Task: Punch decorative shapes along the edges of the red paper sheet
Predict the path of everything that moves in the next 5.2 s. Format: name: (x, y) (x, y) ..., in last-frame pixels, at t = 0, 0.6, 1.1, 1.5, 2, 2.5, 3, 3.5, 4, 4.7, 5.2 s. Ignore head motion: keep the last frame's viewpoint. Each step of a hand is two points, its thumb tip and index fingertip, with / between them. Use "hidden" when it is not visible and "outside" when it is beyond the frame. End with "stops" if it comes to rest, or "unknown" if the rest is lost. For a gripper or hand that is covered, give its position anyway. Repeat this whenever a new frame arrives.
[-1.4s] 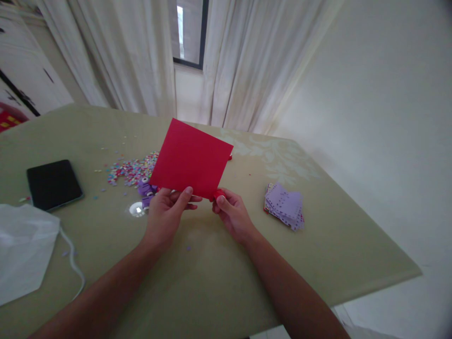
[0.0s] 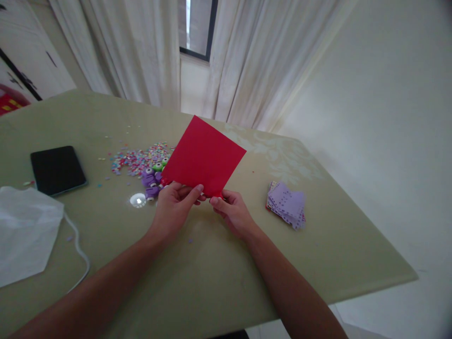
red paper sheet: (204, 157) (202, 158) (202, 158) (201, 156) (202, 157) (202, 157) (197, 153) (204, 160) (216, 169) (189, 161) (189, 160)
small red craft punch: (215, 197) (217, 195) (217, 195) (216, 196) (216, 196) (216, 196) (224, 190) (254, 178) (239, 186) (217, 197) (220, 195)
left hand: (207, 185)/(203, 190) (206, 185)/(204, 193) (207, 187)/(205, 194) (206, 185)/(203, 192) (207, 186)/(204, 195) (206, 187)/(204, 193) (202, 182)/(196, 188) (205, 185)/(198, 186) (194, 175)/(201, 179) (201, 181)/(197, 194) (201, 182)/(198, 195)
right hand: (209, 199)/(207, 199) (212, 196)/(212, 204) (211, 196)/(210, 202) (212, 196)/(210, 200) (211, 197)/(207, 200) (209, 196)/(207, 200) (222, 185)/(218, 192) (262, 170)/(247, 172) (240, 177)/(233, 174) (216, 194)/(210, 208) (219, 191)/(216, 203)

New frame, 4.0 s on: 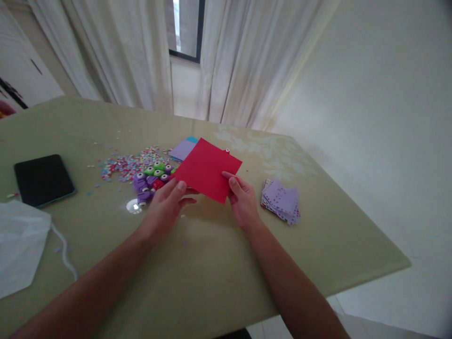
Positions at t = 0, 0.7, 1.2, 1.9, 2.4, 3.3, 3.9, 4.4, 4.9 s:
red paper sheet: (208, 169) (180, 163) (180, 162) (182, 162) (179, 162) (185, 163) (188, 165) stops
small red craft punch: (231, 185) (210, 198) (213, 195) (211, 197) stops
left hand: (185, 177)/(193, 180) (192, 183)/(190, 196) (192, 184)/(190, 196) (193, 184)/(191, 197) (193, 183)/(191, 195) (196, 186)/(195, 198) stops
right hand: (232, 176)/(225, 173) (208, 194)/(204, 209) (211, 191)/(209, 204) (205, 196)/(205, 207) (203, 197)/(205, 206) (203, 199)/(201, 204) stops

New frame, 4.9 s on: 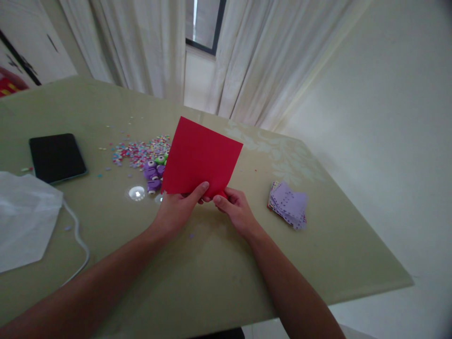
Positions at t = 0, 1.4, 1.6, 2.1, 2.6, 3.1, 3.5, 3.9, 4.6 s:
red paper sheet: (201, 159) (213, 159) (205, 158) (192, 152) (195, 152) (194, 152) (196, 153) (197, 155) (200, 155)
small red craft punch: (220, 195) hidden (233, 188) (229, 186) (220, 191) (222, 190) (226, 189) (225, 190) (220, 195)
left hand: (209, 182)/(205, 195) (221, 190)/(216, 182) (212, 182)/(209, 189) (203, 175)/(198, 182) (207, 177)/(201, 189) (208, 178)/(202, 188) (209, 178)/(204, 187) (208, 180)/(203, 190) (210, 182)/(206, 190)
right hand: (212, 195)/(208, 201) (237, 181)/(230, 172) (230, 187)/(223, 176) (229, 180)/(218, 180) (216, 189)/(214, 201) (221, 186)/(214, 198) (231, 182)/(218, 190) (226, 184)/(217, 197) (218, 190)/(212, 200)

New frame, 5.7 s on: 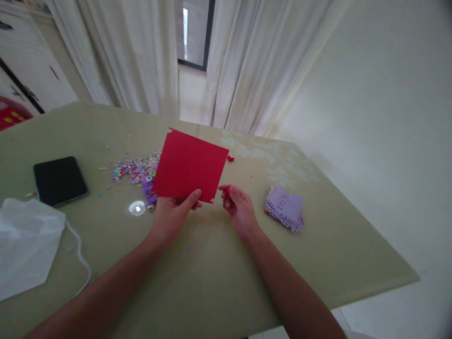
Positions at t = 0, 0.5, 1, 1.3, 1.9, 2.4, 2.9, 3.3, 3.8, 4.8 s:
red paper sheet: (190, 167) (213, 185) (193, 170) (188, 166) (193, 169) stops
small red craft punch: (228, 191) (228, 193) (227, 195) (219, 199) (218, 200) stops
left hand: (201, 190)/(198, 199) (211, 197)/(208, 199) (200, 188)/(197, 194) (198, 187)/(196, 191) (201, 190)/(200, 199) stops
right hand: (231, 185)/(220, 189) (239, 181)/(230, 181) (225, 190)/(216, 188) (218, 193)/(209, 199) (215, 195)/(210, 205) (214, 196)/(211, 209) (215, 196)/(212, 208) (214, 196)/(212, 209) (212, 199)/(211, 210) (211, 198)/(211, 206)

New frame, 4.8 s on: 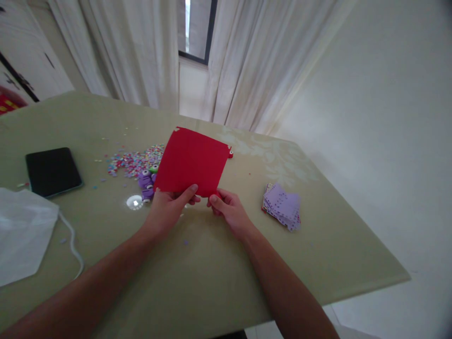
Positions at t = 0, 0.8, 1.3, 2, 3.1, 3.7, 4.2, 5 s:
red paper sheet: (192, 164) (195, 163) (193, 164) (190, 162) (200, 172) (202, 174) (157, 146) (177, 151)
small red craft punch: (214, 198) (241, 185) stops
left hand: (199, 186)/(196, 192) (203, 188)/(198, 195) (201, 187)/(196, 195) (198, 185)/(195, 194) (192, 177)/(191, 176) (191, 186)/(186, 181) (161, 158)/(152, 156) (188, 176)/(183, 182)
right hand: (209, 194)/(208, 202) (237, 186)/(237, 178) (210, 194)/(214, 201) (212, 195)/(211, 198) (219, 189)/(221, 194) (244, 176)/(233, 176) (168, 205)/(168, 184) (205, 195)/(213, 191)

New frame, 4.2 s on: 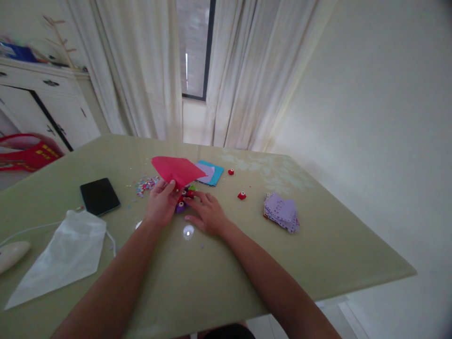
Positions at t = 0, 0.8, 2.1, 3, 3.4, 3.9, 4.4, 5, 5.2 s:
red paper sheet: (177, 170) (192, 173) (197, 175) (207, 183) stops
small purple craft punch: hidden (220, 201) (216, 206) (215, 208) (215, 208) (212, 210) stops
left hand: (181, 179)/(173, 179) (201, 190)/(196, 196) (207, 195)/(202, 200) (209, 200)/(208, 201) (210, 201)/(208, 201) (213, 203)/(210, 203) (213, 203)/(210, 205) stops
right hand: (185, 218)/(184, 200) (215, 205)/(220, 203) (213, 205)/(211, 204) (210, 211)/(208, 208) (212, 207)/(211, 206) (210, 208)/(209, 210) (210, 207)/(209, 212) stops

